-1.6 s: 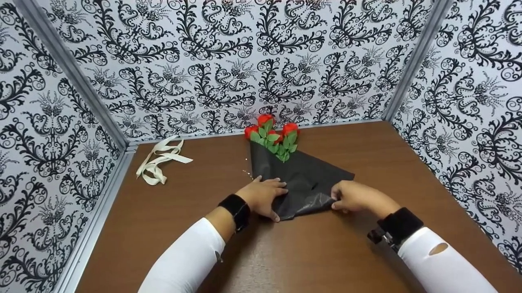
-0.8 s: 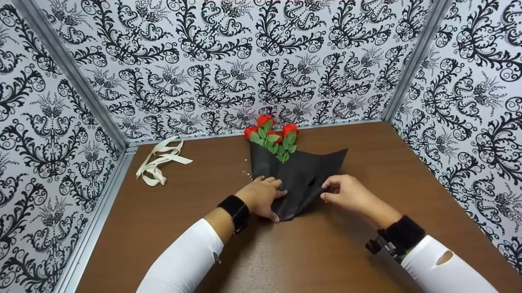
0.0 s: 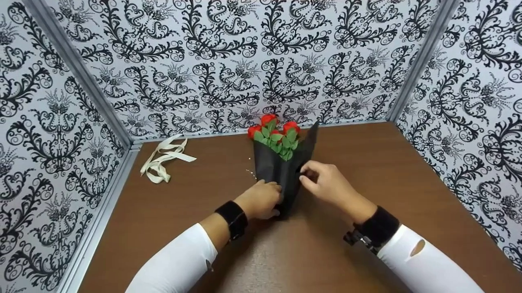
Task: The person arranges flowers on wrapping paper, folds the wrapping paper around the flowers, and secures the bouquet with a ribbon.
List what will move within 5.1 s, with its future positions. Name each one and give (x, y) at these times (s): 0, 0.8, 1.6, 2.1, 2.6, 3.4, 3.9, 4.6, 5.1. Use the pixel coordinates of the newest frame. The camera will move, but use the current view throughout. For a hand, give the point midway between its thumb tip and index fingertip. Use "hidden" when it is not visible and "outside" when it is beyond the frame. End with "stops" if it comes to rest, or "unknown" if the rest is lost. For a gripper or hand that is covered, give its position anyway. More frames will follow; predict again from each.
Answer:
red rose bouquet in black wrapping paper: (279, 168) (274, 155) (269, 160) (270, 160) (271, 159) (269, 165) stops
left hand: (279, 213) (271, 225) (259, 224) (252, 204) (258, 199) (263, 200) (266, 201) (275, 210) (276, 208)
right hand: (303, 178) (258, 175) (244, 189) (249, 175) (258, 182) (274, 220) (279, 226) (284, 227) (287, 223)

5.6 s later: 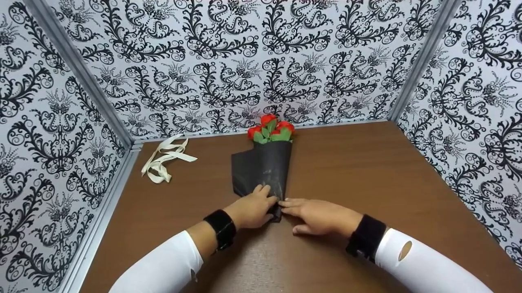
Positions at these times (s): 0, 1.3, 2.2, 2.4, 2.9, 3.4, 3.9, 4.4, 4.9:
right hand: (289, 222) (285, 206) (285, 193) (285, 189) (285, 182) (284, 173) (285, 163) (284, 158) (281, 174)

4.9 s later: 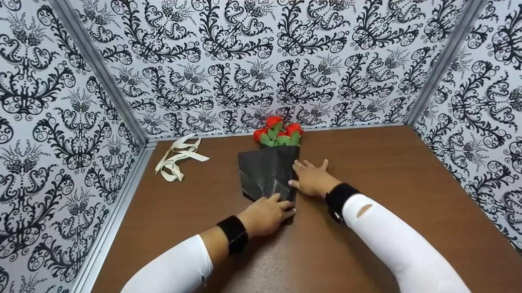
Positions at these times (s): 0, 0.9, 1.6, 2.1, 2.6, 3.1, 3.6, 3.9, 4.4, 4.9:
red rose bouquet in black wrapping paper: (272, 168) (279, 170) (278, 170) (279, 169) (285, 166) (313, 165) (362, 160) (385, 157) (395, 155) (395, 153)
left hand: (291, 219) (286, 216) (286, 217) (285, 217) (288, 218) (310, 226) (270, 210) (269, 210) (272, 206) (246, 184)
right hand: (293, 176) (297, 230) (296, 241) (288, 202) (282, 196) (311, 196) (365, 188) (391, 184) (403, 180) (399, 172)

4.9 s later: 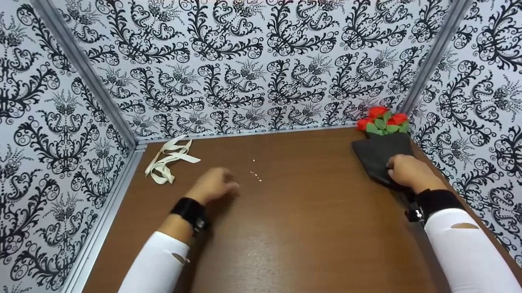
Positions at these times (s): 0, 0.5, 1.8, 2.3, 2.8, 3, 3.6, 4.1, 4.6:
cream ribbon: (170, 160) (170, 158) (268, 174) (276, 189) (278, 184) (277, 170) (276, 154) (274, 207) (276, 206)
left hand: (238, 185) (172, 172) (268, 163) (273, 168) (269, 188) (241, 173) (186, 169) (216, 213) (261, 212)
right hand: (390, 171) (381, 167) (277, 179) (281, 182) (296, 189) (320, 175) (390, 159) (359, 212) (297, 209)

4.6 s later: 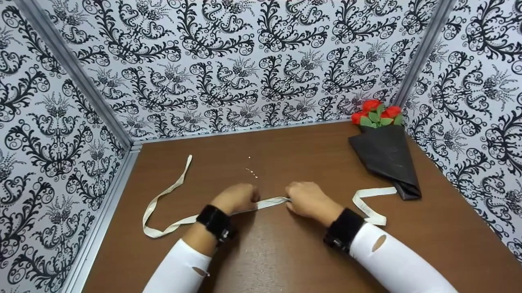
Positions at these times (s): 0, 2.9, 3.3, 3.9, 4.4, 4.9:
left hand: (257, 208) (182, 200) (216, 204) stops
right hand: (293, 204) (395, 162) (334, 188) (364, 154) unknown

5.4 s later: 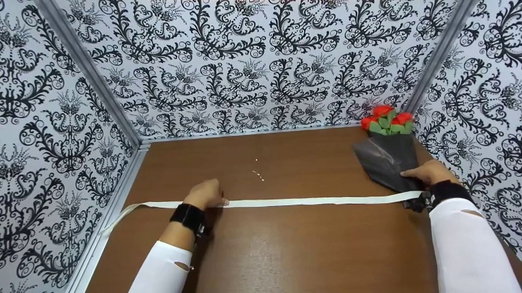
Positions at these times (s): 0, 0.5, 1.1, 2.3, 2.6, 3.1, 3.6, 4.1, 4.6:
red rose bouquet in black wrapping paper: (390, 155) (390, 154) (393, 154) (372, 142) (366, 138) (313, 153) (292, 149) (278, 155) (282, 157)
left hand: (224, 206) (224, 206) (224, 206) (226, 207) (226, 204) (284, 177) (285, 161) (277, 164) (283, 170)

